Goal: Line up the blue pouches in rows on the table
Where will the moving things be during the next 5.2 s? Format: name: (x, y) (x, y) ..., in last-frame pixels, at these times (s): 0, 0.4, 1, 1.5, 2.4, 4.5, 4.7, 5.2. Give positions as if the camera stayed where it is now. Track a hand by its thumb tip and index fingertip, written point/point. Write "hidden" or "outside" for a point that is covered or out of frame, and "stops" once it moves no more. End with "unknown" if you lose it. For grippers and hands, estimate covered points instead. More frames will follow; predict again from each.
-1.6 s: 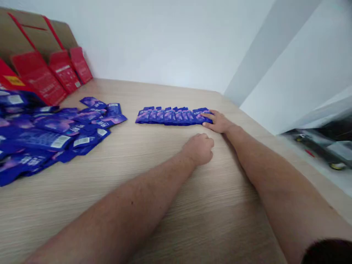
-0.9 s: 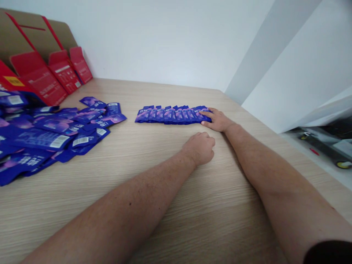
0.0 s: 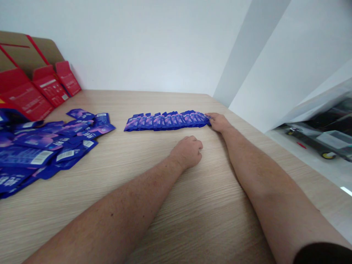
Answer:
left hand: (197, 152)/(201, 149) (198, 152)/(201, 150) (197, 151)/(201, 149) (198, 152)/(202, 150) (198, 152)/(201, 150) (198, 152)/(201, 150) (199, 152)/(200, 151) (191, 178)/(192, 178)
right hand: (210, 118)/(204, 114) (207, 118)/(207, 115) (208, 118)/(209, 115) (215, 121)/(215, 118) (222, 119)/(220, 115) unknown

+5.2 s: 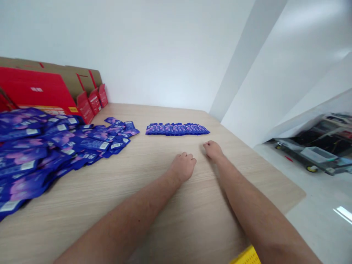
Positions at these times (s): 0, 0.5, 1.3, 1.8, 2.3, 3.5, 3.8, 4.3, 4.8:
blue pouch: hidden hidden hidden hidden hidden (87, 221) (97, 199) (99, 201) (121, 194)
blue pouch: hidden hidden hidden hidden hidden hidden (118, 213) (118, 213) (122, 200)
left hand: (192, 164)/(192, 165) (127, 195)/(129, 198) (101, 187)/(110, 183) (41, 164)/(20, 153) (78, 177)/(76, 160) (108, 218)/(124, 189) (106, 215)/(117, 177) (103, 219)/(117, 177) (96, 192)/(114, 181)
right hand: (204, 144)/(203, 147) (153, 164)/(154, 168) (132, 180)/(136, 183) (133, 182)/(136, 184) (133, 183)/(135, 185) (137, 175)/(126, 170) (131, 177)/(126, 174) (123, 197)/(116, 181) (142, 188)/(137, 177)

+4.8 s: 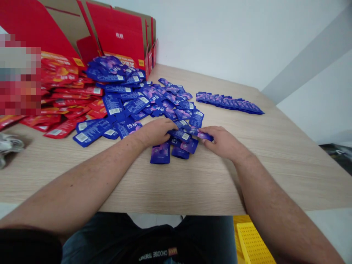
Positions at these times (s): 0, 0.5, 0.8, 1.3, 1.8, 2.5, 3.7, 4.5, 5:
blue pouch: (204, 136) (222, 154) (227, 158) (227, 158) (224, 155) (230, 173) (230, 173) (265, 157) (264, 156)
blue pouch: (190, 145) (190, 145) (188, 142) (196, 154) (206, 166) (206, 166) (206, 166) (226, 156) (238, 157)
blue pouch: hidden hidden hidden hidden (181, 125) (194, 142) (232, 152) (227, 146) (228, 147)
blue pouch: (180, 151) (180, 151) (180, 151) (180, 151) (180, 151) (180, 151) (180, 151) (180, 151) (186, 142)
left hand: (168, 134)/(178, 130) (169, 125)/(172, 124) (168, 124)/(172, 121) (168, 124)/(172, 120) (168, 124)/(172, 119) (182, 136)/(189, 131) (182, 142)/(186, 141) (212, 170)/(214, 162) (194, 164)/(197, 155)
right hand: (203, 141)/(197, 132) (217, 158)/(219, 143) (186, 148)/(188, 133) (202, 155)/(201, 149) (230, 159)/(229, 149) (197, 143)/(196, 141) (240, 154)/(240, 146) (219, 162)/(218, 150) (217, 165)/(218, 149)

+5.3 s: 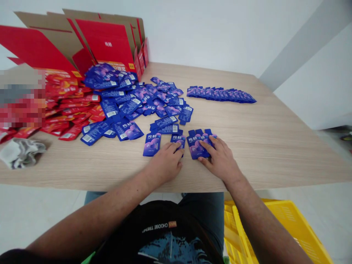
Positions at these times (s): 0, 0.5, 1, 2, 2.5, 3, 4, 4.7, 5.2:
blue pouch: (202, 142) (203, 142) (203, 143) (205, 143) (208, 145) (204, 144) (203, 145) (210, 138) (217, 138)
blue pouch: (178, 142) (189, 144) (191, 148) stops
blue pouch: (152, 144) (152, 144) (152, 144) (152, 144) (152, 144) (155, 143) (164, 150) (171, 145) (171, 145)
blue pouch: (168, 128) (168, 128) (174, 129) (174, 134) (184, 149) (183, 146) stops
blue pouch: (164, 122) (164, 122) (170, 120) (170, 143) (170, 157) (168, 151) (173, 152) (175, 148) (176, 147)
left hand: (181, 161)/(184, 150) (195, 166)/(198, 154) (175, 137)/(181, 127) (167, 130)/(170, 132) (178, 139)/(189, 133) (159, 143)/(156, 129) (168, 157)/(163, 138) (171, 159)/(172, 140) (174, 158)/(171, 141)
right hand: (200, 156)/(201, 141) (200, 157)/(201, 141) (201, 155)/(204, 139) (201, 155)/(205, 139) (201, 154)/(205, 140) (202, 154)/(205, 139) (202, 154)/(205, 139) (202, 154)/(204, 139) (211, 147)/(214, 135)

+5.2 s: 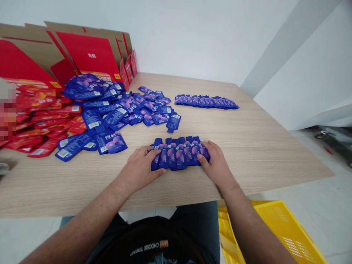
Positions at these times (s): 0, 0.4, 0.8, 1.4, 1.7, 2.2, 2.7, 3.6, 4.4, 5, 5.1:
blue pouch: (200, 150) (203, 152) (190, 153) hidden hidden hidden hidden hidden hidden (256, 119) (254, 117)
bunch of blue pouches: hidden hidden (176, 153) (173, 155) (173, 155) (172, 157) (170, 156) (169, 156) (226, 133) (247, 124) (246, 126)
left hand: (162, 168)/(159, 151) (167, 169)/(164, 149) (170, 169)/(168, 148) (170, 169)/(169, 148) (169, 172)/(167, 154) (165, 171)/(165, 156) (165, 169)/(163, 155) (161, 155)/(162, 150) (219, 130)/(219, 130) (246, 121)/(244, 119) (247, 123)/(244, 119)
right hand: (198, 155)/(202, 142) (199, 146)/(201, 139) (182, 146)/(182, 142) (168, 149)/(170, 145) (167, 151)/(171, 143) (172, 155)/(172, 143) (167, 155)/(172, 139) (167, 156)/(167, 142) (224, 130)/(222, 128) (249, 121)/(250, 114) (250, 120)/(251, 112)

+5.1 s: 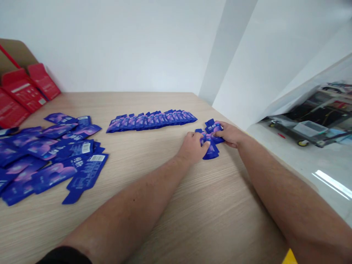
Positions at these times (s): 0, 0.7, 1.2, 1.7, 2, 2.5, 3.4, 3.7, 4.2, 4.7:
blue pouch: (215, 131) (201, 115) stops
right hand: (211, 135)/(211, 124) (201, 114)/(204, 112) (200, 111)/(198, 113) (202, 120)/(201, 113) (200, 121)/(199, 114) (204, 120)/(203, 111) (205, 120)/(202, 117) (204, 120)/(202, 117) (204, 120)/(202, 117) (210, 108)/(211, 105)

